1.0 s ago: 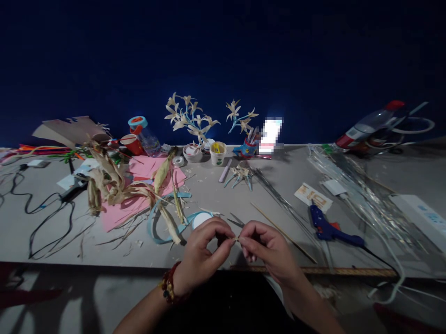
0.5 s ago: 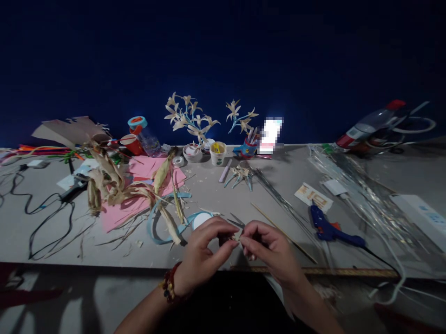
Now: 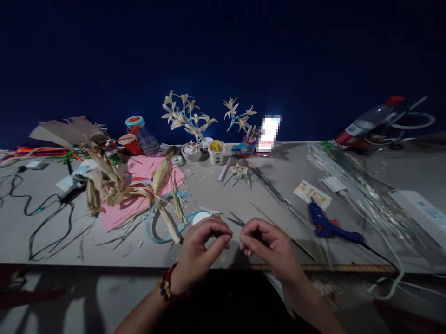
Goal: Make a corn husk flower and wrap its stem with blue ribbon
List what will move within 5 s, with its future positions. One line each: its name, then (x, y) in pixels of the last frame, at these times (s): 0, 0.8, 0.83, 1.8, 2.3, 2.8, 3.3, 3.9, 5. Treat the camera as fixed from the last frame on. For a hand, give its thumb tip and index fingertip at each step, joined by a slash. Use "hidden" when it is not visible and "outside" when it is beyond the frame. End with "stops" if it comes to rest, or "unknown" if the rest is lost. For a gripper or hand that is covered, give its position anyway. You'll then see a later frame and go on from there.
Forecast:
small corn husk piece: (236, 238) (235, 236) (235, 236) (234, 236) (233, 237) (232, 240) (235, 247) (237, 244) (234, 241)
left hand: (227, 235)/(230, 236) (228, 236)/(231, 239) (228, 237)/(231, 239) (226, 237)/(229, 241) (226, 237)/(228, 241) (226, 241)/(230, 244) (233, 249)/(242, 243) (232, 245)/(235, 245) (229, 245)/(234, 242)
right hand: (241, 236)/(242, 240) (240, 235)/(236, 234) (240, 235)/(235, 234) (238, 239)/(232, 237) (235, 239)/(230, 238) (234, 241)/(233, 245) (235, 245)/(242, 251) (237, 242)/(240, 246) (238, 240)/(239, 246)

